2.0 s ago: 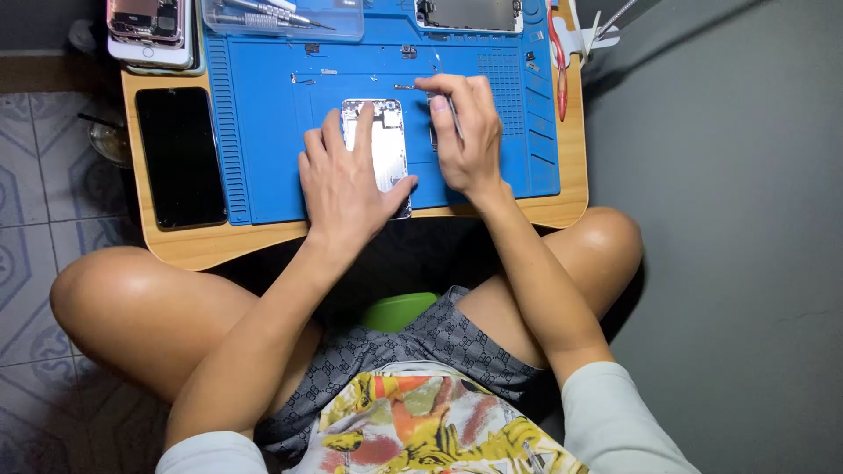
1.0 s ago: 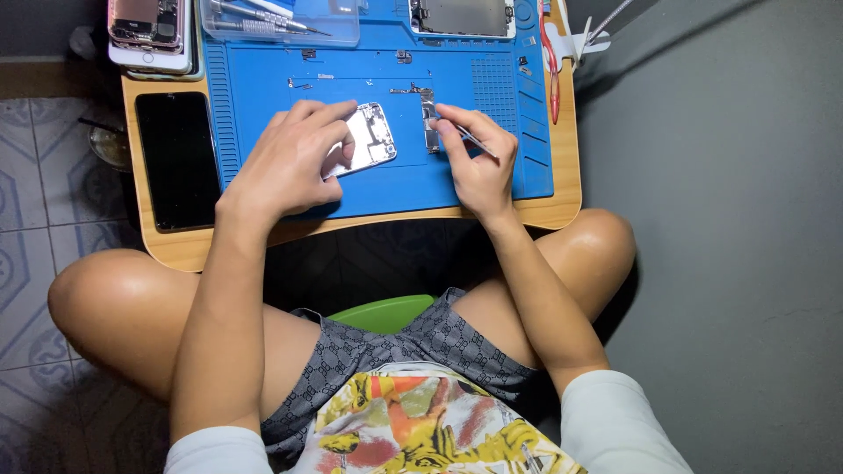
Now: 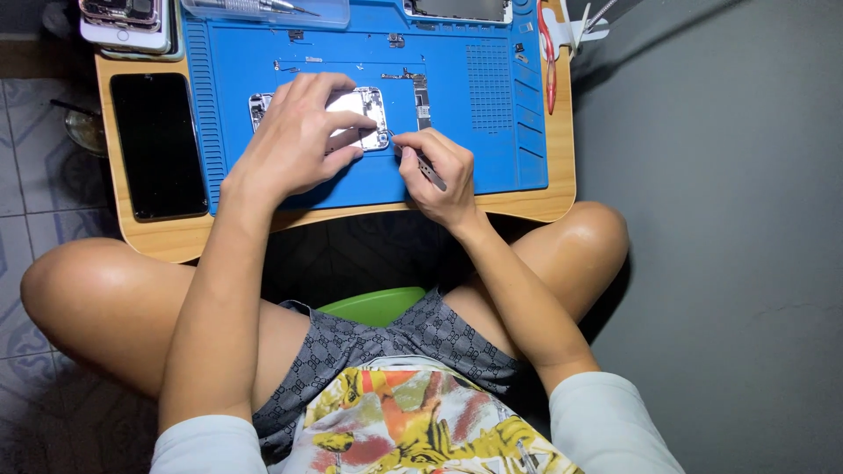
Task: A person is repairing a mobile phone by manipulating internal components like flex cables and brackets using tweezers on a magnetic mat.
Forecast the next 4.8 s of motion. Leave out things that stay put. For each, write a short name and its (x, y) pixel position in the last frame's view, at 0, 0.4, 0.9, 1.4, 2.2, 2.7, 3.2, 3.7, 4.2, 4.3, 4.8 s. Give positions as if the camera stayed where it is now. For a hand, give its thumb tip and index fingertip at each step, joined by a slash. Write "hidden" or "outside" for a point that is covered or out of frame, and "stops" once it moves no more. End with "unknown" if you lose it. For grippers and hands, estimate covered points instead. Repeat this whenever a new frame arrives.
metal tweezers: (421, 165) (418, 165) (416, 163) (417, 164) (417, 163) (427, 153) (454, 94) (434, 107) (432, 107) (432, 108) (441, 114)
left hand: (358, 147)/(370, 129) (358, 148)/(368, 125) (355, 144)/(368, 124) (356, 147)/(369, 127) (357, 146)/(370, 123) (361, 148)/(367, 115) (361, 146)/(367, 115) (364, 149)/(371, 118) (365, 150)/(373, 112) (367, 150)/(373, 112) (381, 120)/(378, 121)
right hand: (407, 147)/(393, 142) (403, 149)/(391, 144) (402, 149)/(390, 143) (404, 149)/(392, 143) (403, 149)/(391, 142) (417, 143)/(406, 135) (443, 91)/(441, 78) (419, 100)/(420, 106) (418, 102)/(420, 113) (418, 103)/(420, 112) (426, 107)/(414, 120)

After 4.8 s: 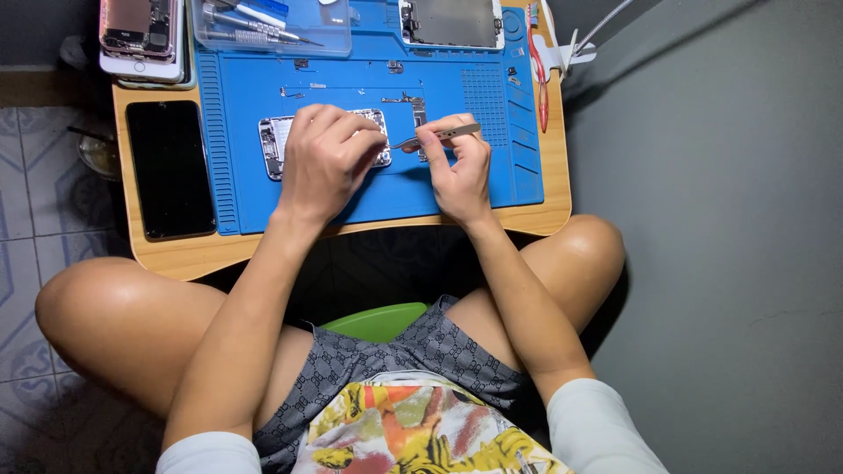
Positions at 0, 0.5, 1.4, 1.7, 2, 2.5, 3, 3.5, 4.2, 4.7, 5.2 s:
metal tweezers: (439, 136) (470, 130) (447, 143) (446, 149) (449, 158) (446, 154) (452, 152) (447, 164) (459, 170) (459, 166) (459, 185)
tiny phone component: hidden hidden (388, 134) (396, 137) (396, 141) (398, 136) (392, 139) (386, 160) (400, 153) stops
left hand: (381, 142)/(379, 143) (376, 134)/(379, 138) (383, 137)/(388, 133) (389, 140)/(393, 135) (390, 139)/(395, 134) (391, 137)/(395, 133) (387, 139)/(391, 137) (381, 161)/(384, 155) (393, 156)/(396, 146) (395, 154)/(399, 147) (396, 153)/(403, 149)
right hand: (424, 129)/(413, 142) (460, 120)/(451, 130) (412, 131)/(407, 128) (420, 153)/(400, 136) (428, 156)/(405, 146) (428, 148)/(404, 136) (422, 142)/(423, 136) (415, 150)/(412, 144) (432, 156)/(422, 155) (416, 162)/(416, 151) (417, 165)/(408, 163)

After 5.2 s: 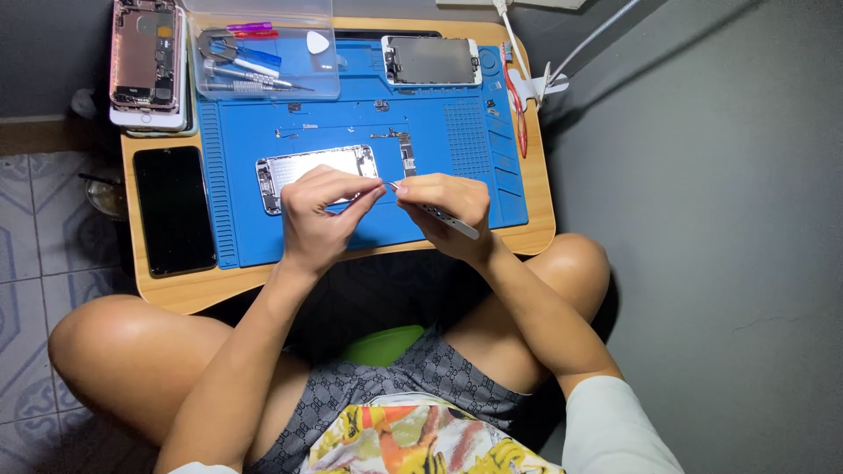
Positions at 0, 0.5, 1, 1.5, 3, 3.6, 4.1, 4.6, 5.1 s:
metal tweezers: (437, 213) (436, 212) (436, 205) (435, 204) (426, 190) (424, 191) (425, 191) (426, 192) (423, 184)
right hand: (398, 197)/(389, 196) (400, 197)/(392, 198) (398, 192)/(393, 191) (396, 193)/(394, 193) (390, 182)/(385, 181) stops

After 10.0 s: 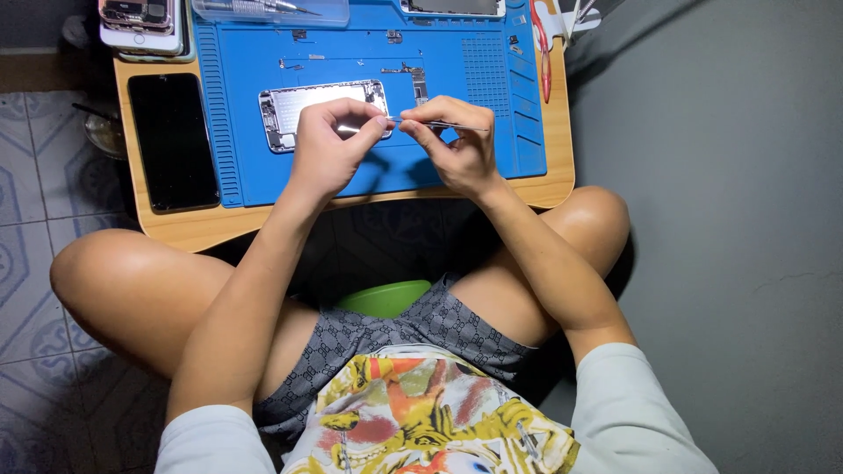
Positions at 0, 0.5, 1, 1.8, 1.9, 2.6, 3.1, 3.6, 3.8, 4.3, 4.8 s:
left hand: (387, 120)/(387, 114) (387, 120)/(388, 114) (386, 119)/(388, 113) (387, 122)/(389, 120) (387, 121)/(389, 119) (387, 121)/(387, 119) (384, 121)/(385, 115) (380, 143)/(366, 132) (375, 140)/(368, 135) (376, 140)/(373, 129) (374, 140)/(373, 128)

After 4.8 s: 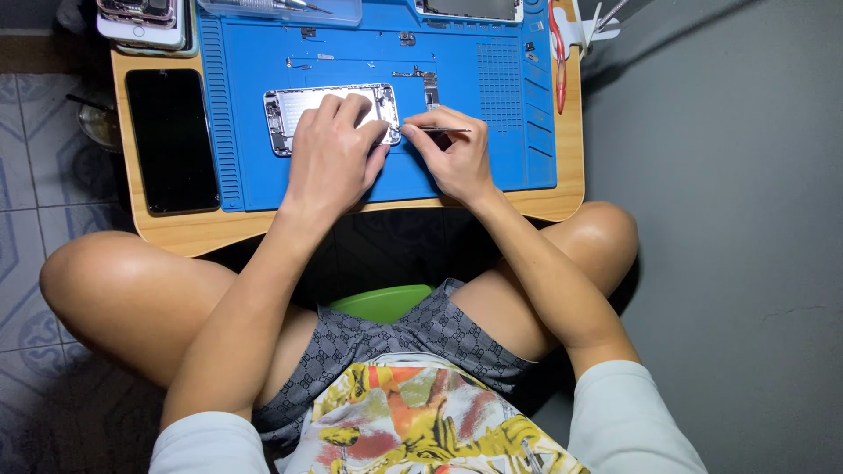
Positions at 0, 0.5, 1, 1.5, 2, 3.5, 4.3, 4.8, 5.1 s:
metal tweezers: (433, 129) (436, 130) (427, 132) (428, 130) (442, 126) (441, 135) (454, 122) (450, 131) (450, 132)
left hand: (380, 145)/(380, 132) (380, 147)/(379, 132) (386, 145)/(375, 127) (386, 144)/(376, 127) (382, 143)/(378, 133) (381, 125)/(376, 127) (391, 124)/(389, 122) (392, 121)/(390, 120) (392, 116)/(391, 116)
right hand: (408, 122)/(399, 123) (409, 121)/(404, 123) (401, 129)/(400, 130) (400, 128)/(399, 129) (411, 117)/(404, 120) (414, 122)/(407, 119) (422, 114)/(420, 112) (414, 125)/(420, 114) (414, 127)/(418, 120)

